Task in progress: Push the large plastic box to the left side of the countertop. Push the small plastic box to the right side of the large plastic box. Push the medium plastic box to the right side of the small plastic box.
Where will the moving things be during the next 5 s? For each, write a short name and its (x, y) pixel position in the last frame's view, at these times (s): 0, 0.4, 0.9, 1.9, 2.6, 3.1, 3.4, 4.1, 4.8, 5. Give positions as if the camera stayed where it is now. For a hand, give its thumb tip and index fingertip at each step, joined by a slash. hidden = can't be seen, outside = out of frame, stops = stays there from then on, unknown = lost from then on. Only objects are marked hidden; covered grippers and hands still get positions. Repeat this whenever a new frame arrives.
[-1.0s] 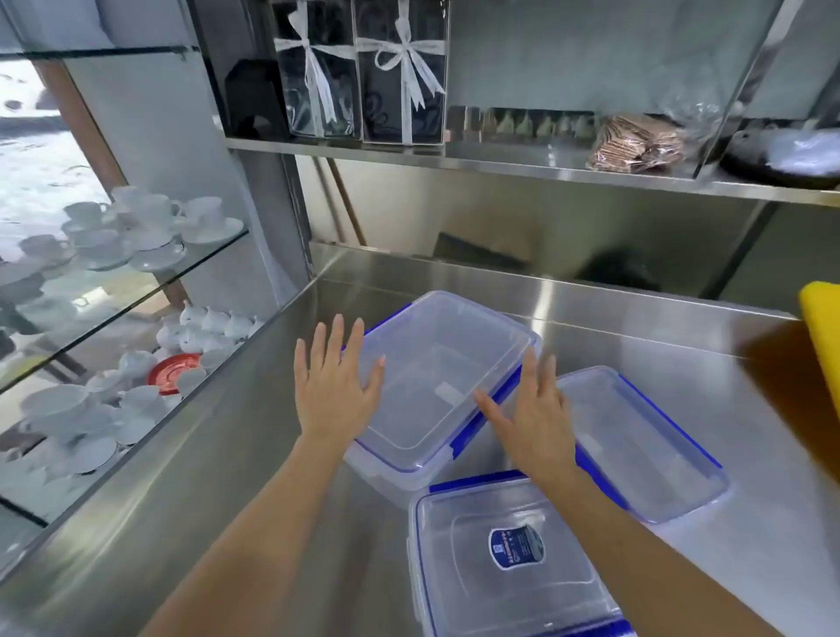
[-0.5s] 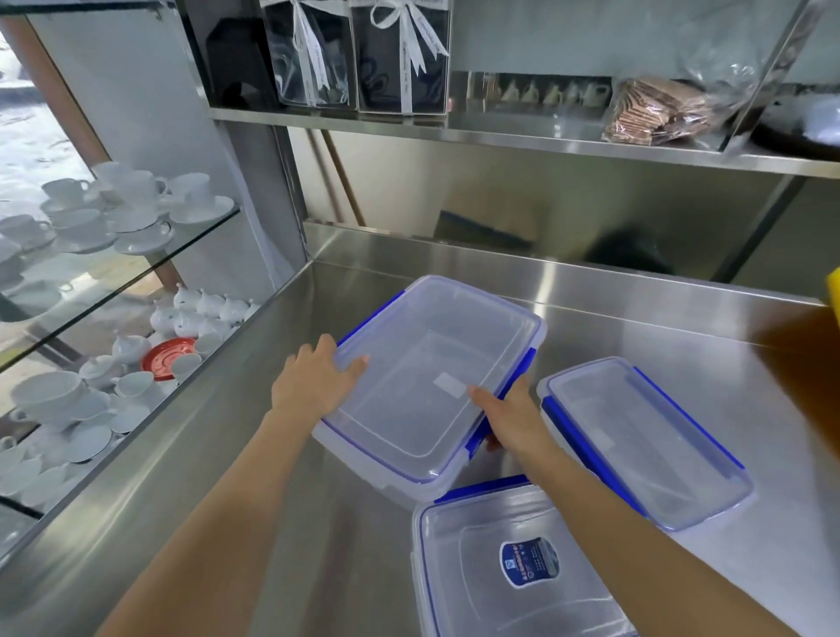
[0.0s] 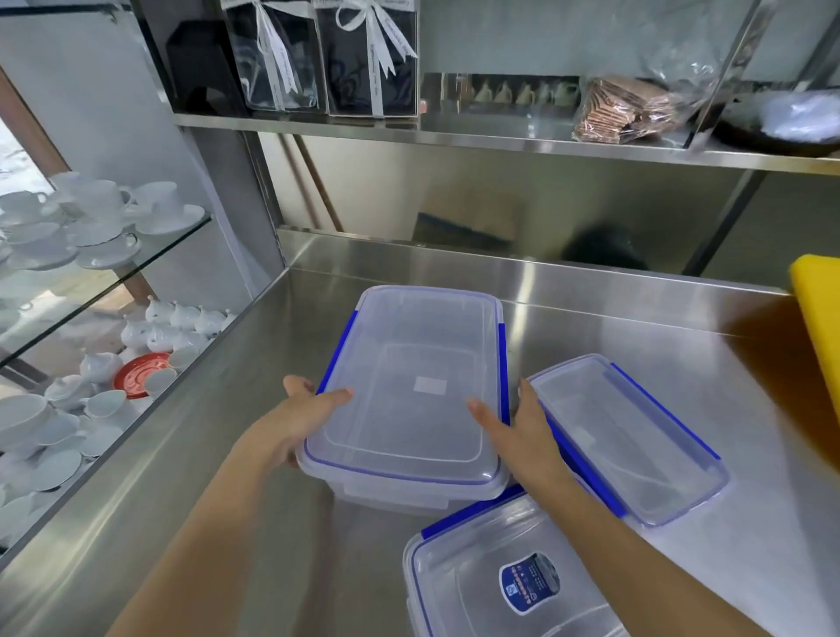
large clear plastic box with blue latches: (415, 387) (403, 352) (408, 311) stops
small clear plastic box with blue latches: (625, 437) (625, 437) (625, 437) (607, 436) (608, 421) (565, 342) (558, 319) stops
medium clear plastic box with blue label: (522, 586) (522, 586) (522, 586) (522, 586) (522, 586) (522, 586) (522, 586) (522, 586) (501, 596) (525, 568)
left hand: (350, 386)/(319, 393) (335, 346)/(316, 362) (343, 302)/(331, 319) (590, 421)/(525, 409) (587, 443)/(546, 415) (530, 349)/(534, 347) (528, 327)/(530, 326) (546, 393)/(514, 382) (544, 520)/(508, 518) (518, 485)/(508, 510)
right hand: (466, 394)/(502, 378) (446, 366)/(472, 351) (446, 318)/(467, 314) (634, 403)/(670, 385) (630, 414)/(656, 405) (588, 340)/(604, 340) (582, 314)/(594, 317) (606, 366)/(637, 354) (578, 536)/(576, 524) (600, 517)/(616, 490)

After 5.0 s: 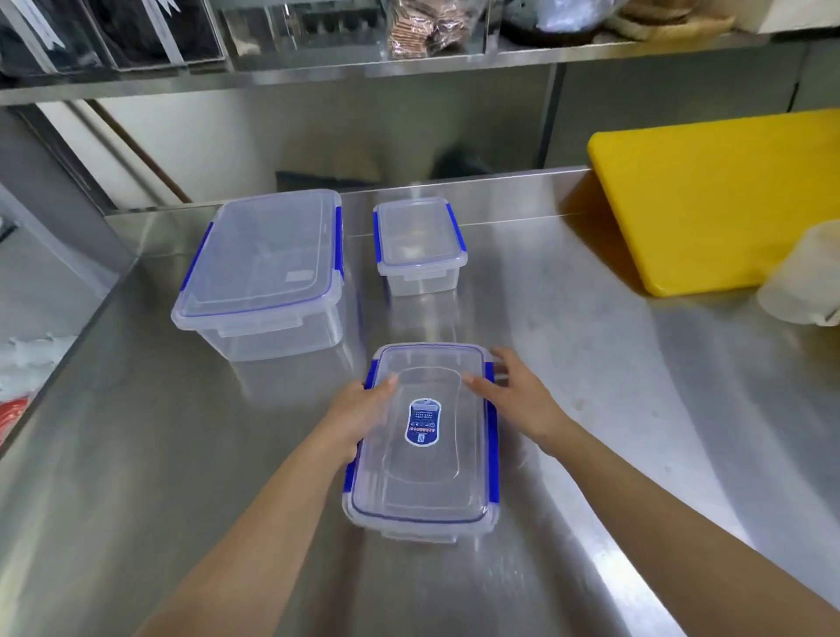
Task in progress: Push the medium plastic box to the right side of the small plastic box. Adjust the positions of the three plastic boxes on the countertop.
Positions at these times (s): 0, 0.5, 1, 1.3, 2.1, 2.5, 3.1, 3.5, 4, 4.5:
large clear plastic box with blue latches: (265, 261) (265, 261) (265, 261) (265, 261) (265, 261) (265, 261) (265, 261) (265, 261) (252, 276) (266, 262)
small clear plastic box with blue latches: (419, 238) (419, 238) (419, 238) (419, 238) (419, 238) (419, 238) (429, 219) (375, 203) (374, 166) (374, 166)
medium clear plastic box with blue label: (423, 435) (483, 328) (541, 308) (525, 257) (563, 206) (573, 185) (484, 163) stops
left hand: (400, 373)/(400, 397) (459, 318)/(440, 303) (550, 345)/(505, 293) (525, 285)/(495, 252) (560, 238)/(532, 227) (565, 227)/(541, 209) (413, 234)/(391, 221) (364, 228)/(333, 210) (217, 260)/(182, 269) (230, 245)/(195, 245)
right hand: (462, 370)/(478, 350) (527, 292)/(536, 290) (581, 283)/(591, 284) (559, 236)/(568, 237) (584, 215)/(598, 213) (590, 217)/(599, 212) (444, 235)/(449, 227) (400, 226)/(410, 213) (278, 267)/(305, 251) (290, 265)/(322, 242)

